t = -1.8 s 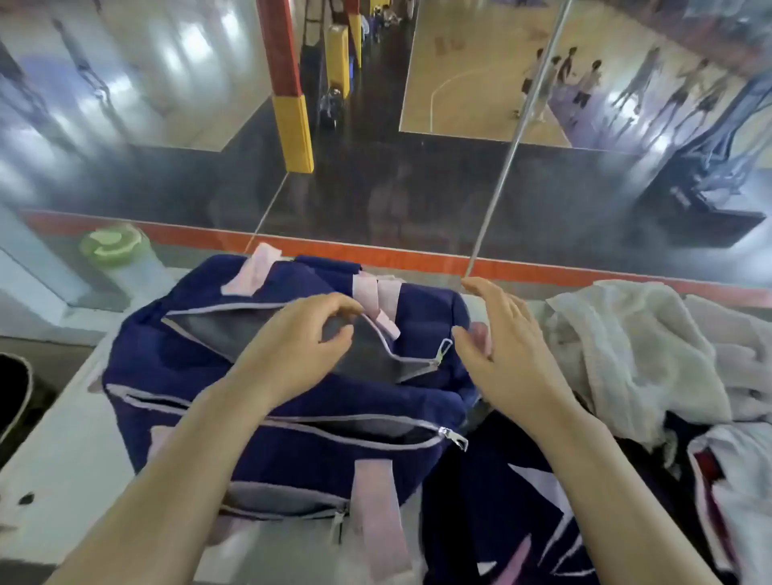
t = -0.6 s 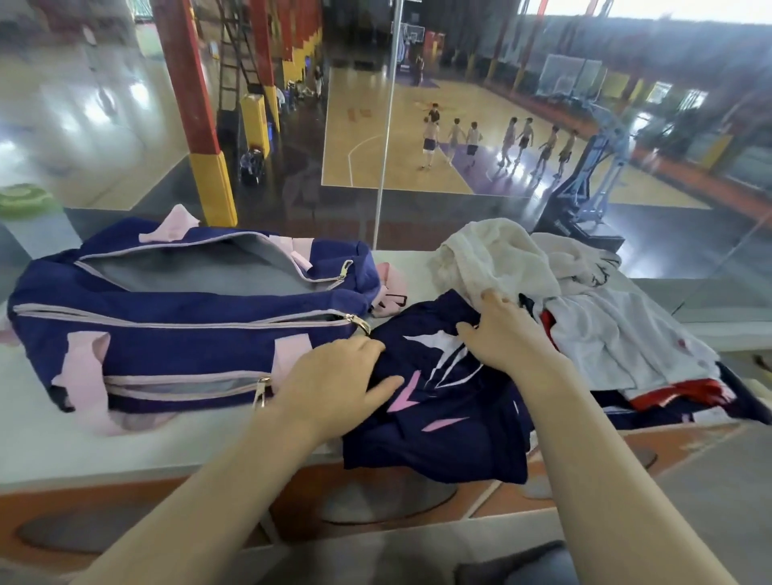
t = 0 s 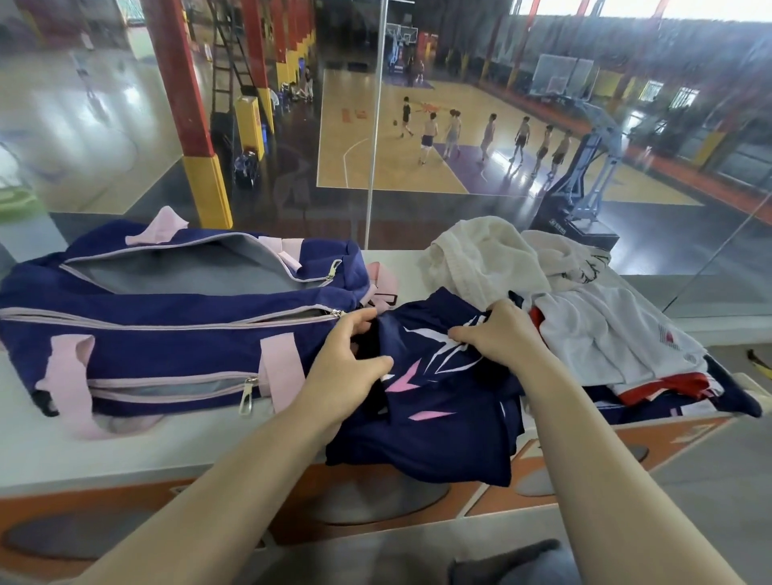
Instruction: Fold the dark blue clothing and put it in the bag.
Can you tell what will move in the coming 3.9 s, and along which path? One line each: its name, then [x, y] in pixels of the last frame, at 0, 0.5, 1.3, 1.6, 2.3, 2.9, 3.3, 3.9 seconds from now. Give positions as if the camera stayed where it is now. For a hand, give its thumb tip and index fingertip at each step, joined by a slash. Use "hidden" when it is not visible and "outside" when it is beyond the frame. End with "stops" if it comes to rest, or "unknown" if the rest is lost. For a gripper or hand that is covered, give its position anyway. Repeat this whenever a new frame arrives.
dark blue clothing with pink and white pattern: [428, 392] [439, 366] [430, 395] [427, 391] [419, 396] [417, 387] [419, 385] [430, 371]
left hand: [388, 355]/[380, 306] [387, 345]/[370, 308] [400, 375]/[385, 330] [394, 350]/[393, 321] [389, 335]/[421, 291] [402, 284]/[394, 296] [407, 278]/[408, 273] [378, 338]/[384, 320]
right hand: [453, 333]/[481, 332] [473, 298]/[503, 272] [470, 360]/[482, 317] [474, 346]/[481, 346] [466, 324]/[469, 331] [467, 306]/[467, 309] [431, 326]/[441, 303] [458, 279]/[482, 289]

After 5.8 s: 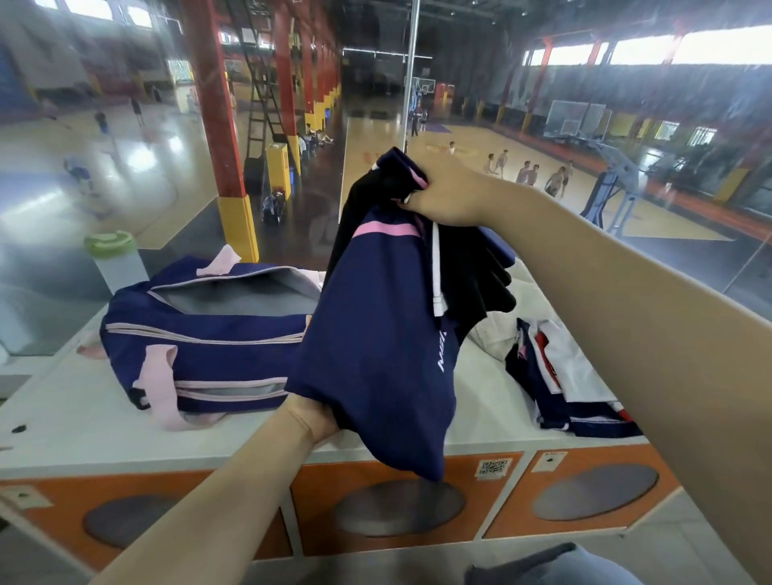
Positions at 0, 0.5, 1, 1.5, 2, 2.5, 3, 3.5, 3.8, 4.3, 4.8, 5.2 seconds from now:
navy duffel bag with pink straps: [229, 335] [229, 335] [229, 335] [229, 335] [229, 335] [229, 335] [229, 335] [229, 335] [229, 335] [242, 341] [242, 350] [240, 352]
dark blue clothing with pink and white pattern: [392, 320] [348, 343] [368, 334] [369, 308] [342, 326] [349, 305] [368, 298] [341, 308] [328, 291] [269, 271] [274, 279] [248, 286]
left hand: [330, 350]/[348, 345] [297, 315]/[343, 320] [345, 305]/[370, 317] [343, 329]/[357, 327] [315, 297]/[340, 285] [302, 256]/[353, 255] [317, 239]/[359, 252] [298, 282]/[339, 287] [222, 328]/[235, 307] [214, 332]/[222, 331] [221, 311]/[226, 298] [181, 294]/[188, 289]
right hand: [400, 196]/[395, 196] [348, 255]/[337, 247] [358, 247]/[350, 230] [375, 214]/[365, 199] [354, 290]/[361, 274] [347, 342]/[358, 278] [364, 289]/[381, 243] [348, 284]/[341, 242] [336, 264]/[324, 228] [273, 246]/[257, 207] [288, 261]/[272, 223] [263, 271]/[244, 232]

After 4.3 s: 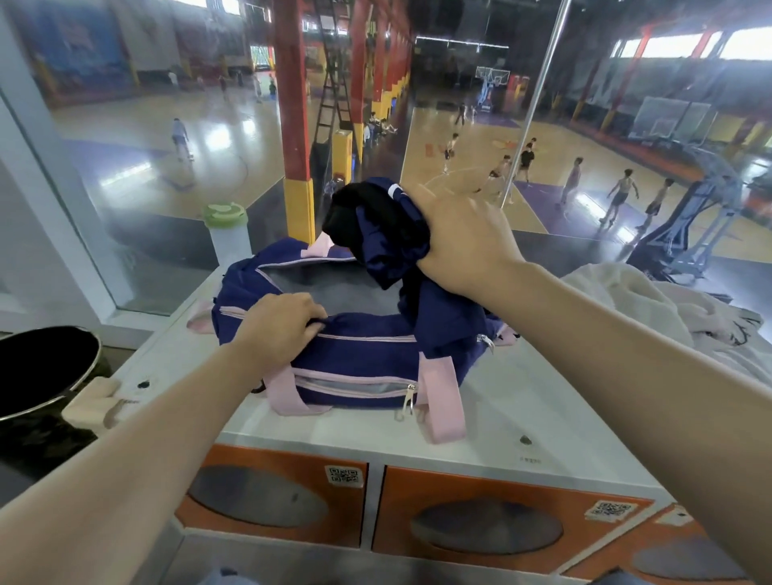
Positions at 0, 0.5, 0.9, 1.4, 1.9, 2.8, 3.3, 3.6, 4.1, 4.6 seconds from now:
navy duffel bag with pink straps: [350, 328] [347, 334] [344, 335] [356, 309] [364, 313] [347, 301] [339, 291] [339, 292] [339, 292] [342, 298]
dark blue clothing with pink and white pattern: [404, 259] [406, 268] [384, 273] [339, 336] [319, 319] [335, 299] [338, 292] [329, 274] [304, 281] [299, 282]
left hand: [324, 315]/[329, 314] [331, 294]/[335, 281] [293, 273]/[301, 268] [306, 220]/[321, 217] [328, 221]/[336, 232] [328, 205]/[353, 198] [314, 210]/[338, 206] [307, 213]/[329, 209] [314, 209]/[336, 211] [315, 214]/[338, 214]
right hand: [413, 233]/[401, 189] [425, 251]/[413, 208] [401, 258]/[387, 215] [361, 356]/[310, 317] [341, 313]/[313, 294] [327, 242]/[320, 219] [281, 298]/[281, 279] [259, 296]/[260, 284] [295, 297]/[327, 264] [299, 297]/[314, 263]

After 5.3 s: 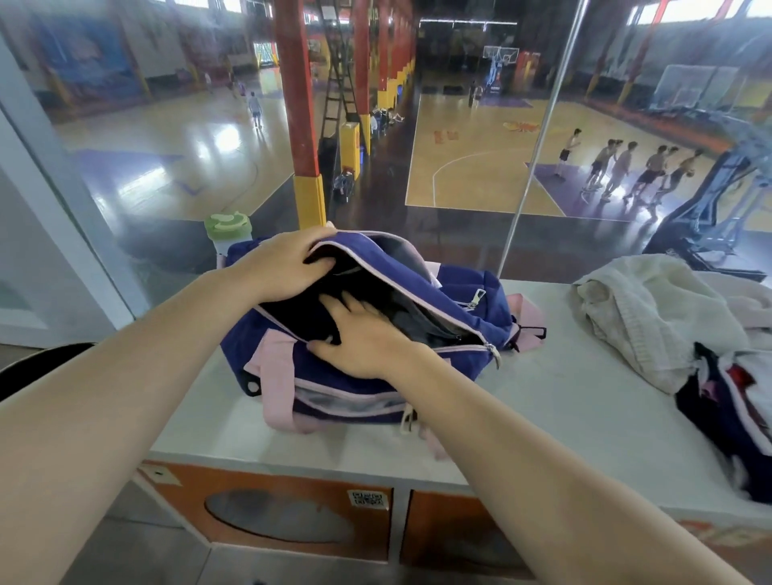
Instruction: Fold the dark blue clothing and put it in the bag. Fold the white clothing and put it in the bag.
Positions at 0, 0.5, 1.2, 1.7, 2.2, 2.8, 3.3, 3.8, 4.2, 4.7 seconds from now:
navy duffel bag with pink straps: [368, 328] [336, 301] stops
white clothing with red trim: [754, 386] [754, 386] [702, 379] [721, 378] [744, 385] [764, 398] outside [657, 385] [549, 352] [391, 356]
dark blue shorts with white waistband: [724, 416] [724, 416] [724, 416] [739, 449] [750, 442] [742, 438] [744, 422] [759, 399] stops
left hand: [335, 258]/[342, 227] [494, 329]/[502, 288] outside/[761, 402] outside outside outside outside/[733, 360] outside [634, 354]/[637, 349] [403, 410]/[405, 379]
right hand: [309, 340]/[323, 289] [551, 365]/[546, 340] outside outside outside outside outside outside [703, 348]/[686, 318] [453, 379]/[440, 379]

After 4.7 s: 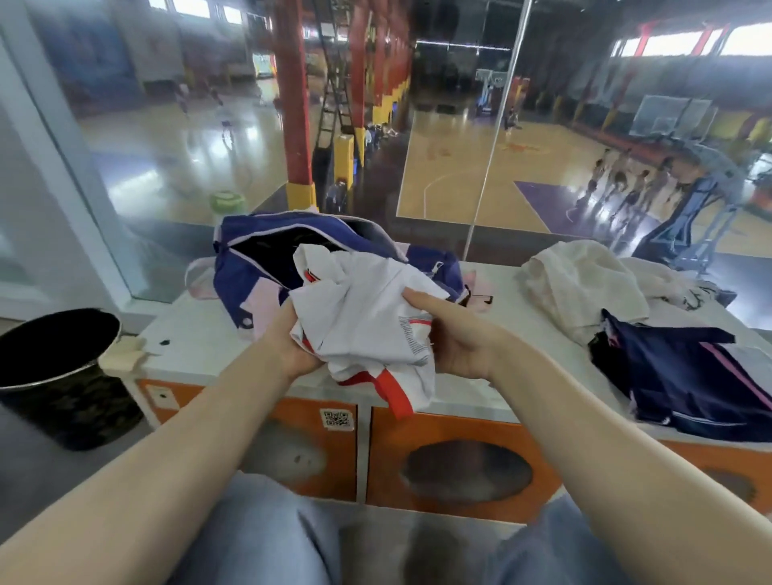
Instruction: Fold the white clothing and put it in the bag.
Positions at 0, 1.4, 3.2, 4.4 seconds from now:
navy duffel bag with pink straps: [320, 259] [320, 259] [360, 286] [340, 282]
white clothing with red trim: [365, 323] [343, 308] [354, 275] [382, 275]
left hand: [353, 293]/[359, 288] [313, 248]/[307, 248] [336, 177]/[356, 186] [391, 238]/[404, 229]
right hand: [397, 299]/[393, 310] [387, 291]/[389, 294] [376, 264]/[378, 257] [391, 291]/[392, 283]

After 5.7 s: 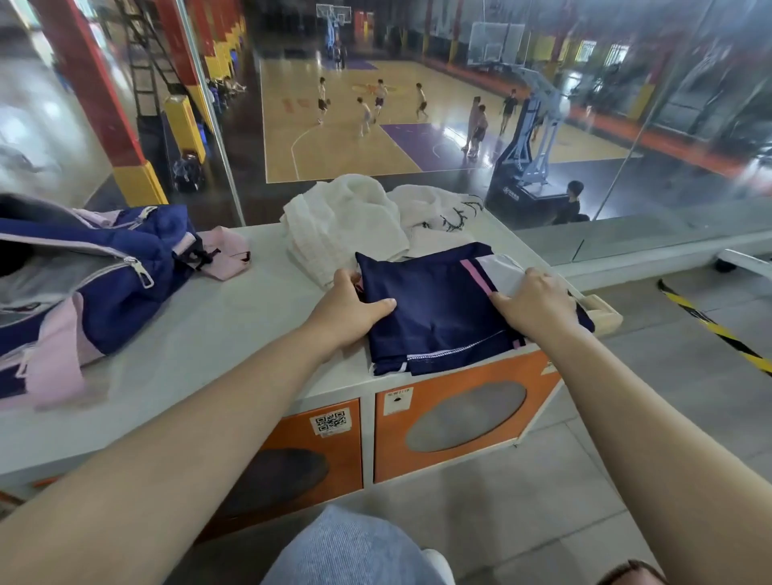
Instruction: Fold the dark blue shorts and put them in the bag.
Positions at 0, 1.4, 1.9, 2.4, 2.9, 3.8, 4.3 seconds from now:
dark blue shorts with white waistband: [446, 308] [419, 243] [395, 216] [317, 258] [132, 322] outside [5, 318]
left hand: [394, 298]/[360, 277] [384, 268]/[402, 219] [348, 203]/[353, 190] [251, 209]/[277, 221] outside outside outside
right hand: [495, 291]/[526, 287] [440, 180]/[456, 170] [401, 128]/[411, 111] [281, 133]/[286, 118] [108, 207]/[121, 197] outside outside/[22, 254]

